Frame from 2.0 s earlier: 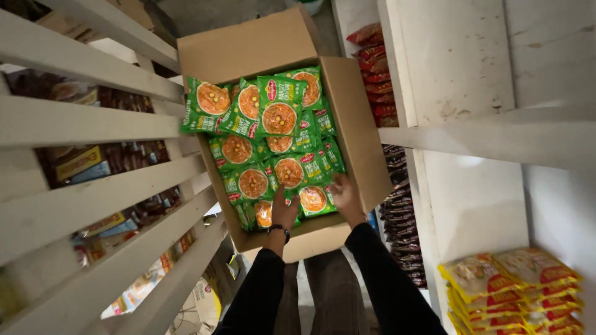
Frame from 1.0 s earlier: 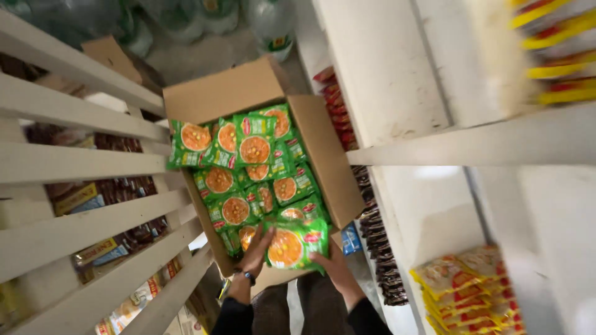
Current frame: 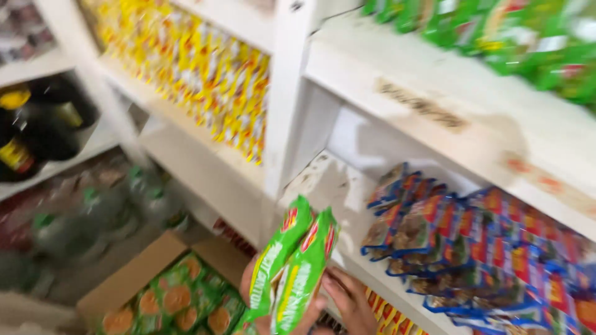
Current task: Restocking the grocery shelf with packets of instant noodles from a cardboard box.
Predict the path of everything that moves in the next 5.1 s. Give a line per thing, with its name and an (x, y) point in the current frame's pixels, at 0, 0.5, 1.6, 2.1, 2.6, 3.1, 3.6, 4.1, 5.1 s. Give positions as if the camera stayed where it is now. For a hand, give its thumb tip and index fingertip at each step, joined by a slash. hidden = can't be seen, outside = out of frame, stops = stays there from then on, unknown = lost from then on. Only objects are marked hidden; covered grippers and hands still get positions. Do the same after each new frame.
pair of green noodle packets: (291, 270) outside outside outside hidden hidden hidden hidden hidden
pair of green noodle packets: (218, 322) (218, 322) (218, 322) (218, 322) (218, 322) (218, 322) (218, 322) (232, 334) outside
left hand: (309, 265)/(300, 237) outside outside outside (310, 205)/(285, 174) outside outside outside outside
right hand: (343, 294)/(348, 270) outside outside outside (535, 285)/(536, 259) (259, 328)/(256, 323) outside outside outside/(221, 318)

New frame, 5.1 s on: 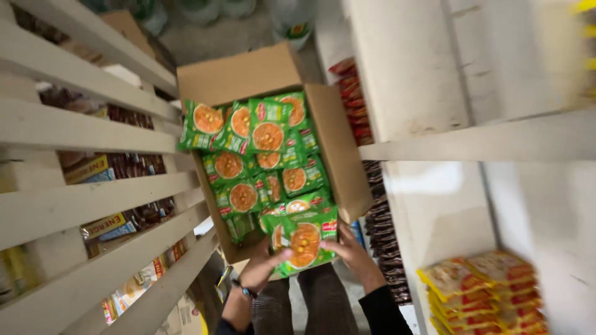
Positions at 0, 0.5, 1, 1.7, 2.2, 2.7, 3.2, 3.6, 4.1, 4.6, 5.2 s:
pair of green noodle packets: (303, 242) (456, 312) hidden hidden hidden hidden hidden hidden hidden hidden hidden
pair of green noodle packets: (305, 203) (305, 203) (305, 203) (305, 203) (305, 203) (305, 203) (305, 203) (305, 203) (305, 203) (302, 207) (296, 213)
left hand: (284, 243)/(281, 226) outside/(410, 315) unknown
right hand: (319, 243)/(322, 215) outside outside unknown

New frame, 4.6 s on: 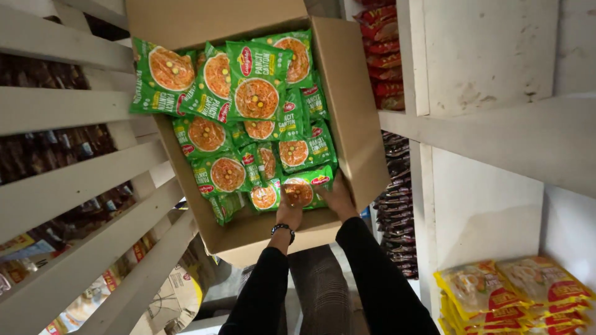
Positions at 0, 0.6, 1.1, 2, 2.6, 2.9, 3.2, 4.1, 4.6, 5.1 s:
pair of green noodle packets: (307, 189) (300, 199) (384, 312) outside hidden hidden hidden hidden hidden hidden
left hand: (299, 199)/(280, 184) (281, 196)/(275, 191) (351, 326)/(356, 277) unknown
right hand: (314, 187)/(331, 164) (304, 211)/(323, 190) outside/(413, 303) unknown

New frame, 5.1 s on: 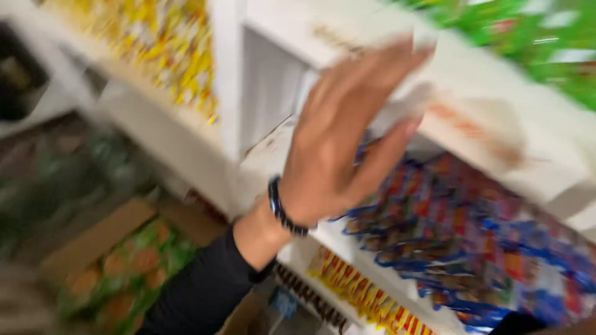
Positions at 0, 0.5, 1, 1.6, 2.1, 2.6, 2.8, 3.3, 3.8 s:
pair of green noodle packets: (142, 328) (142, 328) (142, 328) (133, 331) (153, 321) (188, 273) (203, 250) (458, 225) outside
left hand: (403, 124)/(399, 75) (220, 302)/(217, 294) outside (132, 330)/(110, 333) (136, 326)/(120, 331) (192, 278)/(167, 273) (208, 279)/(171, 269) (462, 324)/(435, 251) outside

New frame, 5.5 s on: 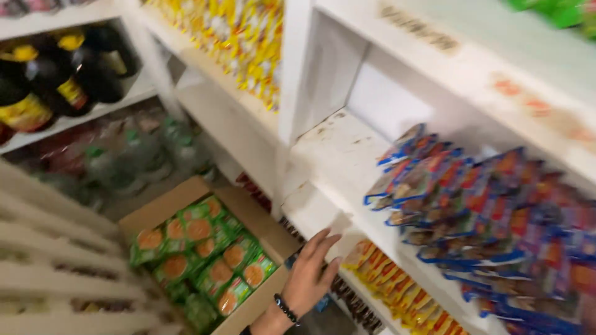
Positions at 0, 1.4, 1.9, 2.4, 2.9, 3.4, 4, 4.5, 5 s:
pair of green noodle packets: (238, 253) (238, 253) (238, 253) (238, 253) (238, 253) (233, 260) (240, 266) (237, 267) (261, 270)
single green noodle packet: (215, 274) (215, 274) (210, 279) (210, 279) (211, 283) (201, 286) stops
left hand: (339, 261)/(338, 237) (216, 287)/(215, 290) (202, 285)/(195, 291) (202, 277)/(193, 285) (200, 278)/(193, 287) (210, 265)/(205, 263) (220, 260)/(207, 265) (217, 260)/(216, 268) (216, 240)/(227, 239)

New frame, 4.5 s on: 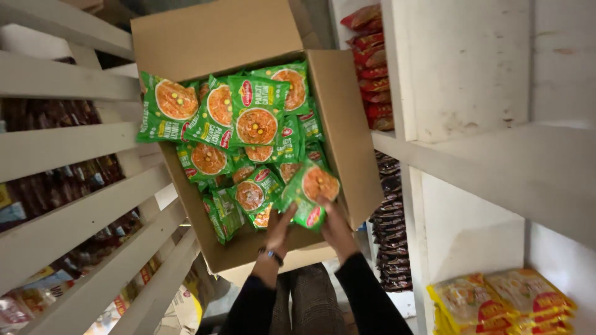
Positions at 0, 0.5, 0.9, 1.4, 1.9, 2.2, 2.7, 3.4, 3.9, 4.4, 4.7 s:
pair of green noodle packets: (310, 194) (366, 306) outside outside outside hidden hidden hidden hidden hidden hidden
left hand: (296, 207)/(288, 202) outside/(358, 306) outside unknown
right hand: (321, 198)/(317, 188) (406, 329)/(381, 298) outside outside unknown

